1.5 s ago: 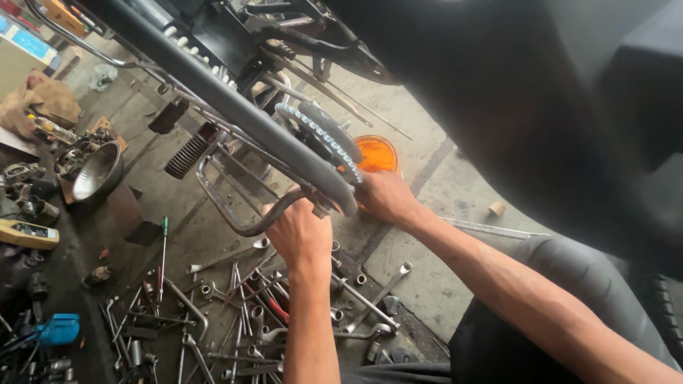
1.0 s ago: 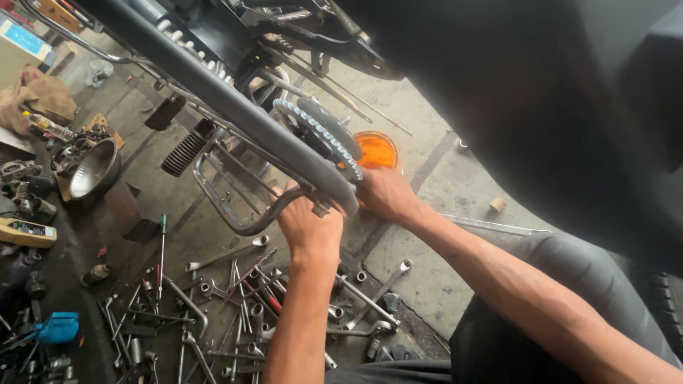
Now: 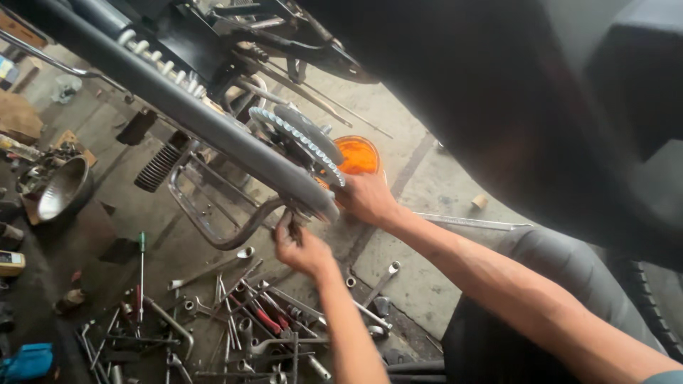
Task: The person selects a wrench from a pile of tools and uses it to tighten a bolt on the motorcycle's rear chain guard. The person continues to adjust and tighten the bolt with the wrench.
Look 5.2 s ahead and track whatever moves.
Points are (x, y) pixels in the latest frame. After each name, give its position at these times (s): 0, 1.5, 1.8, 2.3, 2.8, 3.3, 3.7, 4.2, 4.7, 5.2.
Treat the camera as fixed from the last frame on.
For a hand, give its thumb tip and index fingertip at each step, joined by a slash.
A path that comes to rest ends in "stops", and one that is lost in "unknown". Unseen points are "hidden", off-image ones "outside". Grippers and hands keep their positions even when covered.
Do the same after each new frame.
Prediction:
left hand: (300, 215)/(292, 204) (305, 197)/(296, 201) (314, 195)/(305, 199) (313, 188)/(305, 190) (325, 190)/(320, 189) (309, 213)/(308, 204) (297, 210)/(299, 211) (317, 195)/(308, 205) (307, 190)/(306, 195) (336, 199)/(324, 197)
right hand: (341, 193)/(334, 181) (337, 190)/(339, 186) (338, 190)/(337, 184) (338, 192)/(339, 186) (337, 193)/(329, 177) (335, 191)/(338, 185) (333, 199)/(336, 189) (330, 200)/(329, 159) (334, 201)/(336, 188) (337, 200)/(335, 186)

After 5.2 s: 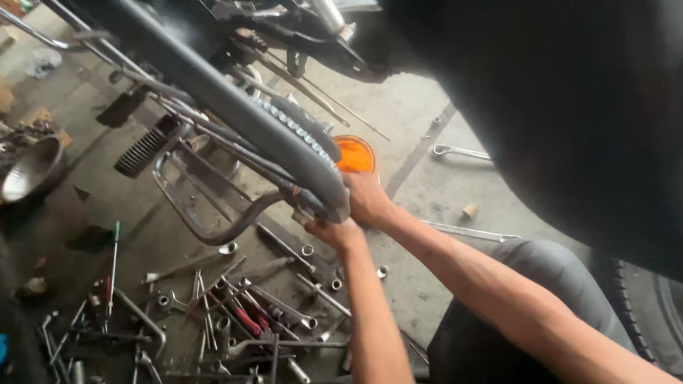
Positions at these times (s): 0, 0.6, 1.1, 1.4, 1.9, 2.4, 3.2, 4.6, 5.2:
small open-end wrench: hidden hidden hidden hidden hidden hidden hidden (291, 225) (295, 210)
left hand: (329, 193)/(317, 190) (289, 208)/(291, 199) (297, 192)/(294, 200) (303, 186)/(297, 196) (299, 190)/(292, 197) (310, 195)/(316, 194) (290, 211)/(284, 204) (303, 208)/(293, 199) (293, 213)/(294, 195)

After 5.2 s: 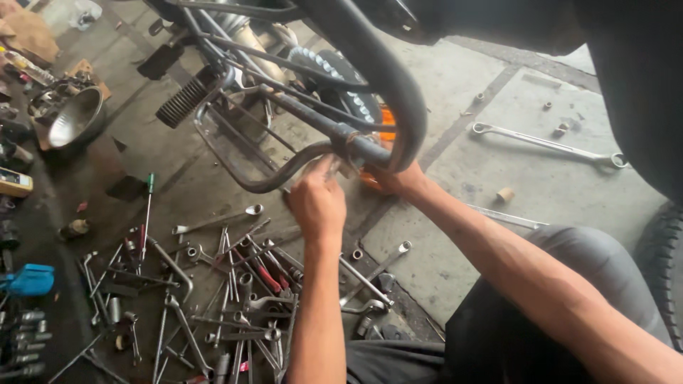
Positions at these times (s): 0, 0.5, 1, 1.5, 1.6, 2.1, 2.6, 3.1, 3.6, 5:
small open-end wrench: (332, 169) (361, 167) (352, 173) hidden hidden hidden hidden (354, 167) (318, 164) (325, 164)
left hand: (329, 171)/(331, 153) (359, 160)/(358, 151) (353, 167)/(350, 155) (321, 164)/(328, 157) (320, 156)/(324, 159) (341, 156)/(333, 156) (334, 151)/(334, 160) (357, 160)/(352, 153) (315, 175)/(319, 157) (328, 161)/(330, 151)
right hand: (362, 164)/(357, 150) (364, 158)/(363, 142) (386, 156)/(378, 143) (377, 159)/(358, 143) (376, 157)/(358, 139) (368, 159)/(360, 147) (368, 161)/(365, 146) (366, 158)/(361, 143) (359, 156)/(352, 135) (358, 163)/(348, 128)

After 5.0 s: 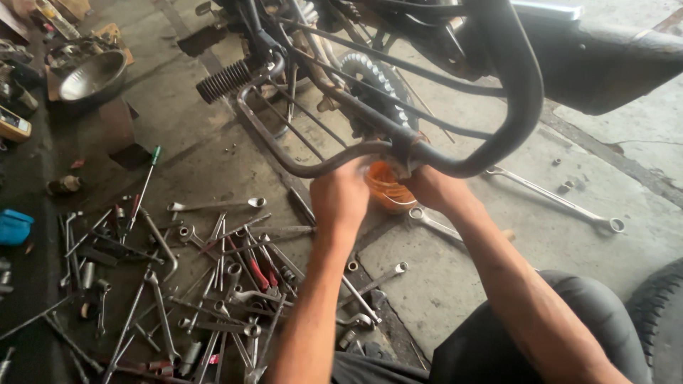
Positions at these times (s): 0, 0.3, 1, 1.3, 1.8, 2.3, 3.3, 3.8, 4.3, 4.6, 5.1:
small open-end wrench: (363, 170) (381, 184) (362, 167) (356, 167) hidden hidden hidden hidden (379, 194) (365, 182) (372, 166)
left hand: (367, 168)/(371, 158) (389, 177)/(385, 168) (357, 174)/(366, 156) (346, 180)/(357, 157) (382, 158)/(381, 169) (369, 166)/(373, 167) (372, 161)/(372, 169) (372, 169)/(373, 177) (388, 179)/(388, 170) (366, 184)/(366, 167) (359, 169)/(372, 155)
right hand: (395, 175)/(394, 140) (399, 168)/(397, 147) (398, 170)/(392, 151) (395, 169)/(393, 148) (393, 169)/(393, 156) (401, 159)/(391, 154) (399, 159)/(392, 146) (395, 165)/(394, 158) (401, 167)/(400, 161) (396, 171)/(396, 165) (398, 170)/(398, 158)

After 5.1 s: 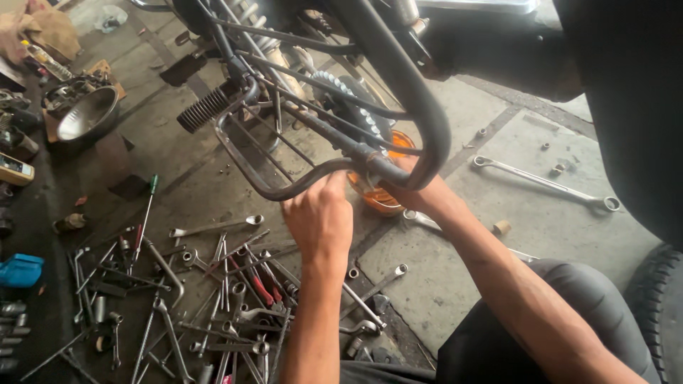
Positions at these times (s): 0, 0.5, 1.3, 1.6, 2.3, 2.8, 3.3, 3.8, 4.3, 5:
small open-end wrench: (344, 176) (342, 181) (339, 188) hidden hidden hidden hidden (337, 180) (342, 241) (333, 268)
left hand: (330, 180)/(342, 165) (347, 175)/(347, 182) (332, 204)/(335, 183) (327, 179)/(332, 167) (357, 169)/(352, 180) (335, 176)/(339, 182) (361, 171)/(358, 178) (340, 190)/(346, 169) (347, 246)/(345, 245) (340, 275)/(338, 269)
right hand: (374, 174)/(373, 163) (371, 179)/(372, 167) (374, 174)/(377, 173) (377, 171)/(375, 166) (374, 181)/(374, 174) (374, 176)/(373, 169) (375, 183)/(374, 178) (383, 176)/(383, 172) (436, 136)/(434, 121) (432, 115)/(436, 94)

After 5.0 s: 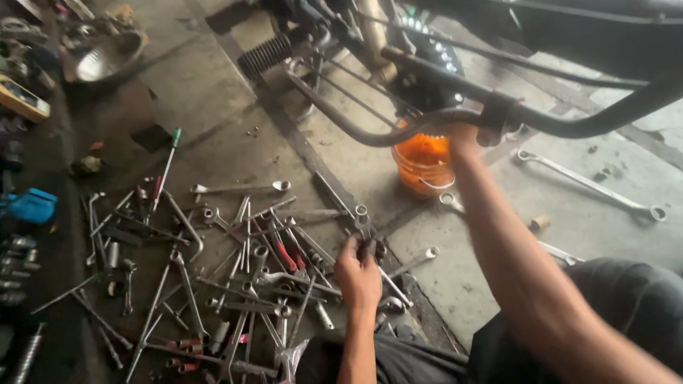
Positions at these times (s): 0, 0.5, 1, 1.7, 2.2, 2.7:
small open-end wrench: (364, 234) (364, 225) (371, 226) hidden hidden (395, 139)
left hand: (372, 241)/(369, 235) (373, 235)/(373, 233) (377, 234)/(378, 233) (381, 144)/(387, 144) (385, 130)/(386, 135) (399, 133)/(396, 124)
right hand: (494, 82)/(499, 62) (431, 155)/(427, 153) (419, 133)/(409, 142) (445, 223)/(437, 205) (447, 234)/(440, 215) (447, 244)/(433, 223)

